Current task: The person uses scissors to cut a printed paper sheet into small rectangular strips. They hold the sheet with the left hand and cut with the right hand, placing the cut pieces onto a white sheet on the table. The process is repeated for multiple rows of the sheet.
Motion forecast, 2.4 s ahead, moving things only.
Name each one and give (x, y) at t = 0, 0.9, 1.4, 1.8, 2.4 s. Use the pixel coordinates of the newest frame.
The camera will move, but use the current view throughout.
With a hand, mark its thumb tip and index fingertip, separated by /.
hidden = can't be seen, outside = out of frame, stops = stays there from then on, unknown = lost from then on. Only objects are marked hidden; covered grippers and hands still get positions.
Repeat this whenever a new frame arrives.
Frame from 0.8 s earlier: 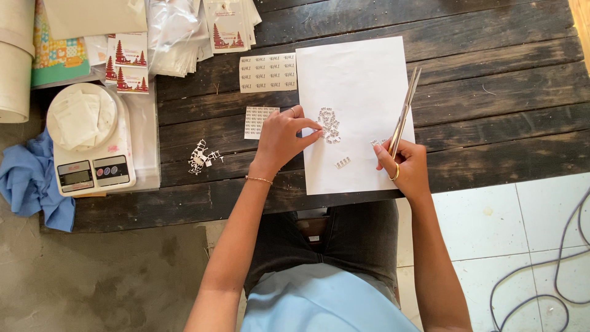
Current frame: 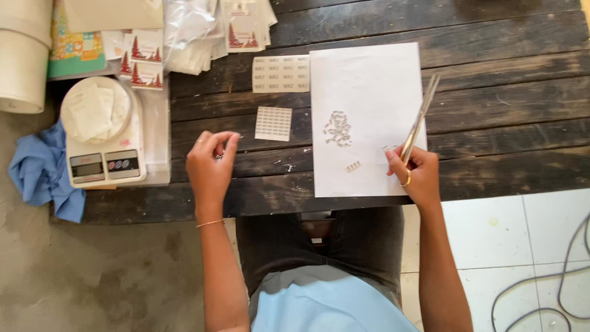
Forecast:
left hand: (235, 140)/(236, 138) (320, 185)/(312, 151) (252, 172)/(233, 143) (256, 173)/(244, 145) (244, 156)/(225, 137)

